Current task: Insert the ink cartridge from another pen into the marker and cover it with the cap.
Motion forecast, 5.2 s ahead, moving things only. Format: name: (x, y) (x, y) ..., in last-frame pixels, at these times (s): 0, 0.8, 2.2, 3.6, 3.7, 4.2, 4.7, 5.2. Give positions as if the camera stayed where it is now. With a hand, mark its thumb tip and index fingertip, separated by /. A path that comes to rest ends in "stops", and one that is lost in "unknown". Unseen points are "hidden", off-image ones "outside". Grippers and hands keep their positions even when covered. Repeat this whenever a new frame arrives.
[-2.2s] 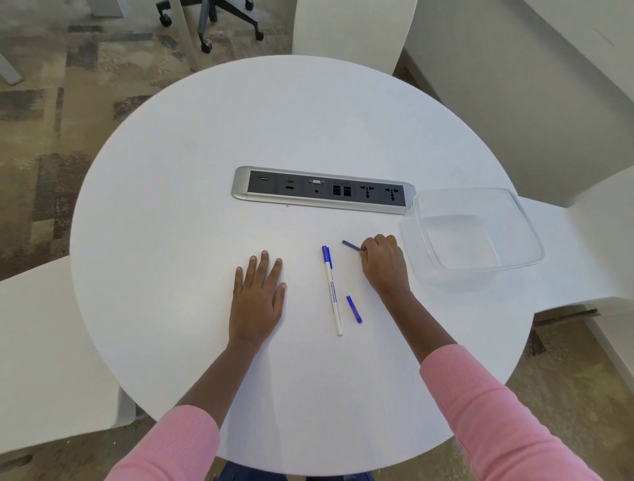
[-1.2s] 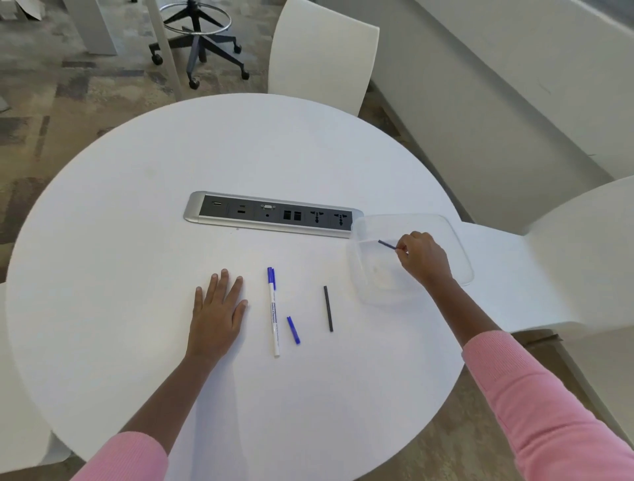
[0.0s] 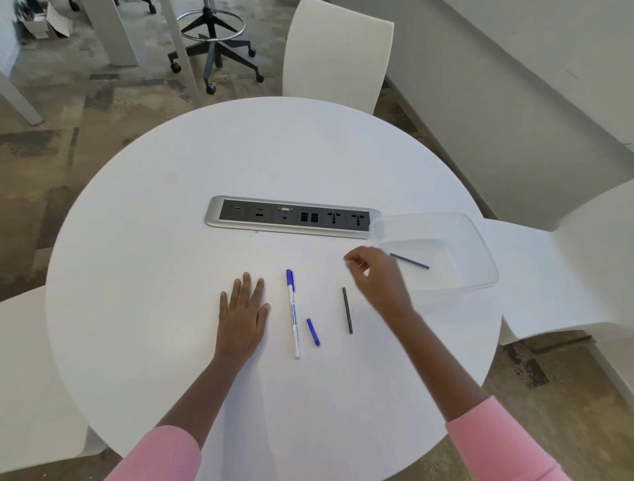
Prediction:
white marker with blue cap: (293, 313) (289, 305) (256, 290) (267, 297) (268, 298) (270, 300) (262, 294) (254, 292)
black ink cartridge: (348, 310) (348, 310) (333, 273) (331, 279) (329, 280) (314, 285) hidden hidden
small blue end cap: (313, 332) (313, 332) (313, 332) (313, 332) (313, 332) (313, 332) (313, 331) (314, 305)
left hand: (265, 304)/(257, 280) (262, 297)/(262, 280) (261, 288)/(262, 288) (268, 295)/(273, 296) (268, 296)/(273, 296) (271, 297)/(273, 299) (266, 290)/(266, 290) (260, 289)/(261, 289)
right hand: (353, 262)/(347, 261) (288, 302)/(291, 294) (330, 273)/(325, 269) (325, 279)/(323, 275) (322, 281)/(320, 277) (302, 290)/(295, 285) (317, 337)/(325, 332) (322, 318)/(324, 319)

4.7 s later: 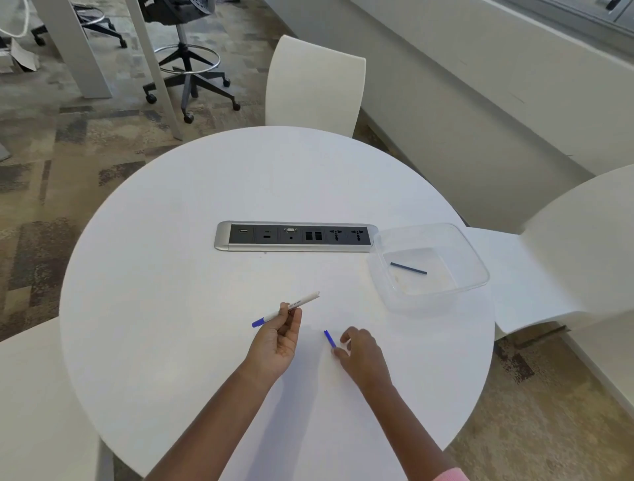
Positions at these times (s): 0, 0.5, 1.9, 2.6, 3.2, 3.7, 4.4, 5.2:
white marker with blue cap: (286, 309) (279, 309) (278, 306) (278, 306) (279, 306) (279, 305) (282, 306) (273, 311)
small blue end cap: (332, 342) (335, 315) (339, 305) (336, 306) (336, 305) (336, 305) (340, 305) (329, 312)
left hand: (289, 305)/(291, 305) (284, 305)/(286, 305) (284, 301)/(287, 301) (284, 302)/(288, 301) (285, 302)/(289, 300) (286, 302)/(289, 301) (287, 303)/(291, 301) (302, 306)/(307, 304)
right hand: (337, 347)/(343, 341) (343, 327)/(345, 328) (345, 308)/(341, 300) (341, 305)/(340, 303) (339, 301)/(338, 308) (338, 307)/(336, 304) (333, 304)/(334, 306) (334, 315)/(327, 310)

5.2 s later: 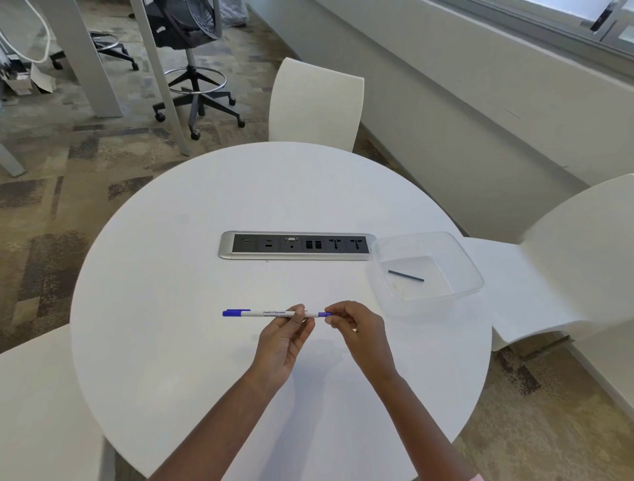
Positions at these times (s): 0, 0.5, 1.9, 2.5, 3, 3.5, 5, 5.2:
white marker with blue cap: (273, 314) (268, 311) (271, 303) (269, 299) (269, 298) (266, 299) (267, 297) (270, 294)
right hand: (331, 318)/(324, 313) (326, 314)/(322, 310) (322, 308)/(321, 317) (324, 307)/(318, 314) (328, 306)/(328, 325) (320, 311)/(318, 312) stops

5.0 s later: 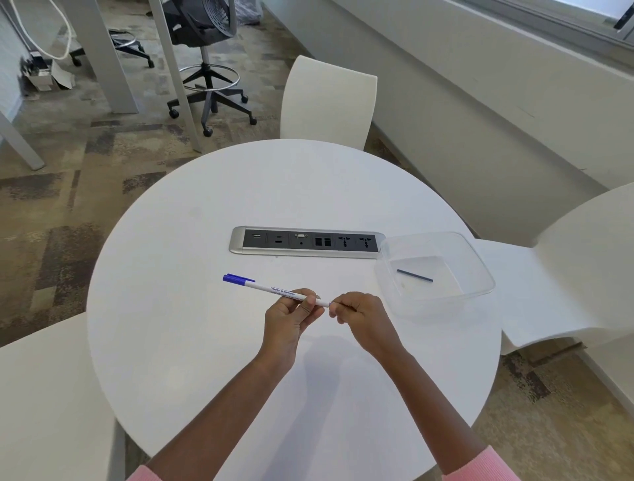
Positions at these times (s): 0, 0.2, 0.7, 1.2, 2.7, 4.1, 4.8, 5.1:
white marker with blue cap: (277, 291) (280, 288) (280, 285) (279, 285) (282, 290) (281, 292) (304, 297) (321, 318)
small blue end cap: hidden hidden (333, 297) hidden (335, 304) (332, 303) (331, 340) (325, 366)
left hand: (312, 297)/(316, 297) (314, 295)/(318, 296) (312, 289)/(318, 288) (314, 290)/(317, 290) (314, 295)/(318, 291) (313, 294)/(318, 294) (321, 311)/(326, 317) (327, 335)/(334, 342)
right hand: (333, 305)/(328, 318) (332, 303)/(329, 319) (333, 297)/(331, 302) (330, 296)/(328, 313) (337, 306)/(337, 307) (336, 306)/(337, 309) (328, 316)/(325, 337) (316, 301)/(314, 310)

